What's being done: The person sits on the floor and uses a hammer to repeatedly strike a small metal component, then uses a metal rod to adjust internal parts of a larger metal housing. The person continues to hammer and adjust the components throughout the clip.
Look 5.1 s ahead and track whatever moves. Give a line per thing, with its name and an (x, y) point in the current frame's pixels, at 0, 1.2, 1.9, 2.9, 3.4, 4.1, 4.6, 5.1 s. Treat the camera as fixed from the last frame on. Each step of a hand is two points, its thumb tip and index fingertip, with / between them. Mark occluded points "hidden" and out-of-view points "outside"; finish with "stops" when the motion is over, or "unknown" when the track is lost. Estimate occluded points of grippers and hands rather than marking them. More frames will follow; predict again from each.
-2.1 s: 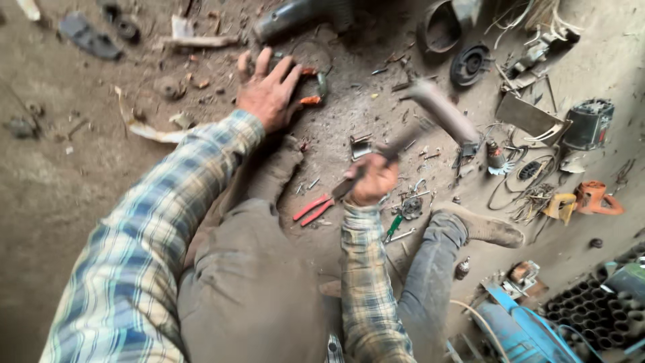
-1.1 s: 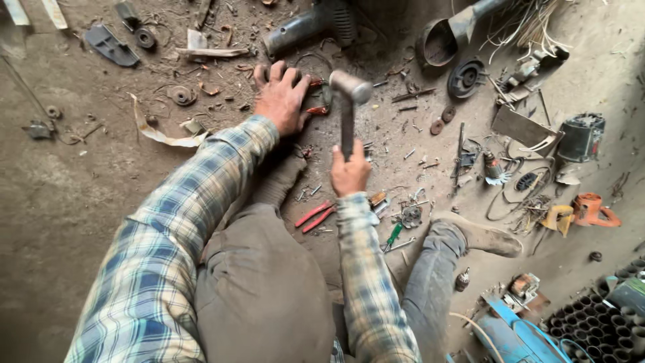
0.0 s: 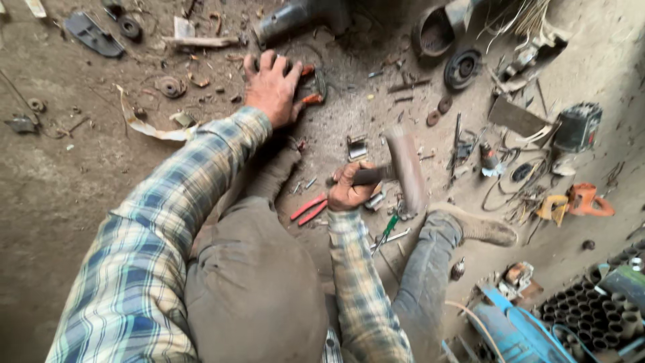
steel-headed hammer: (385, 173) (365, 103) (347, 86) (353, 148) (375, 151) (386, 155) (342, 113) (336, 97)
motor stator with copper windings: (307, 85) (308, 79) (310, 78) (308, 86) (320, 87) (321, 79) (317, 88) (313, 83)
left hand: (299, 105)/(297, 62) (298, 106)/(299, 60) (297, 106)/(299, 59) (298, 92)/(297, 74) (310, 111)/(307, 60) (315, 103)/(308, 61) (309, 105)/(307, 65) (317, 100)/(303, 63)
right hand: (346, 165)/(352, 163) (337, 134)/(349, 132) (331, 129)/(344, 124) (327, 173)/(330, 175) (359, 178)/(355, 169) (361, 155)/(366, 146) (336, 142)/(343, 139) (333, 139)/(335, 139)

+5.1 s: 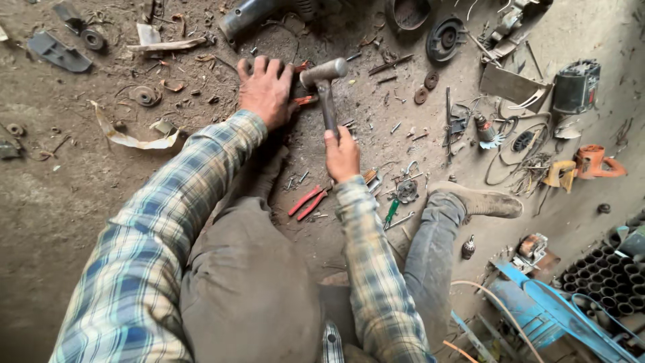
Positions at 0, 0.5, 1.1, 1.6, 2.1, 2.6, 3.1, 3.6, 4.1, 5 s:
steel-headed hammer: (326, 97) (361, 107) (364, 139) (391, 145) (373, 207) (341, 137) (336, 191) (324, 197) stops
motor stator with copper windings: (301, 85) (306, 78) (309, 79) (321, 67) (311, 97) (326, 245) outside outside outside outside
left hand: (308, 102)/(290, 66) (298, 102)/(290, 59) (290, 102)/(297, 59) (306, 95)/(287, 53) (301, 84)/(297, 63) (323, 218)/(334, 202) outside outside outside outside/(407, 352)
right hand: (328, 139)/(331, 139) (349, 146)/(348, 147) (338, 147)/(339, 147) (368, 170)/(365, 154) (354, 241)/(355, 225) (330, 209)/(336, 200) (334, 220)/(349, 206) outside outside outside

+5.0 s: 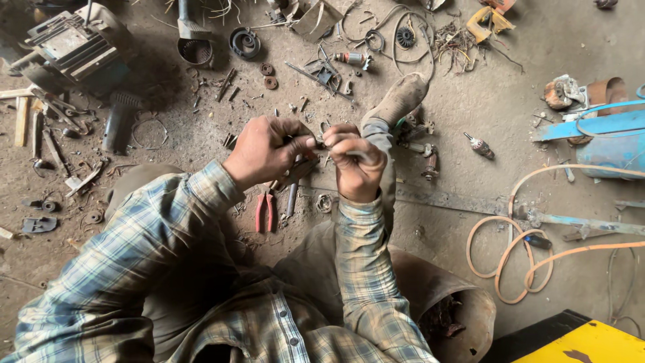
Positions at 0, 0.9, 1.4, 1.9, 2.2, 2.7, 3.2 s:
motor stator with copper windings: (305, 156) (292, 161) (297, 156) (302, 150) (274, 160) (237, 170) (234, 159)
left hand: (312, 144)/(311, 144) (308, 137)/(311, 135) (305, 143)/(308, 143) (278, 117)/(286, 121) (259, 124)/(261, 132) (223, 152)/(223, 117) (227, 131)/(231, 107)
right hand: (330, 155)/(333, 153) (266, 131)/(266, 118) (230, 146)/(229, 138) unknown

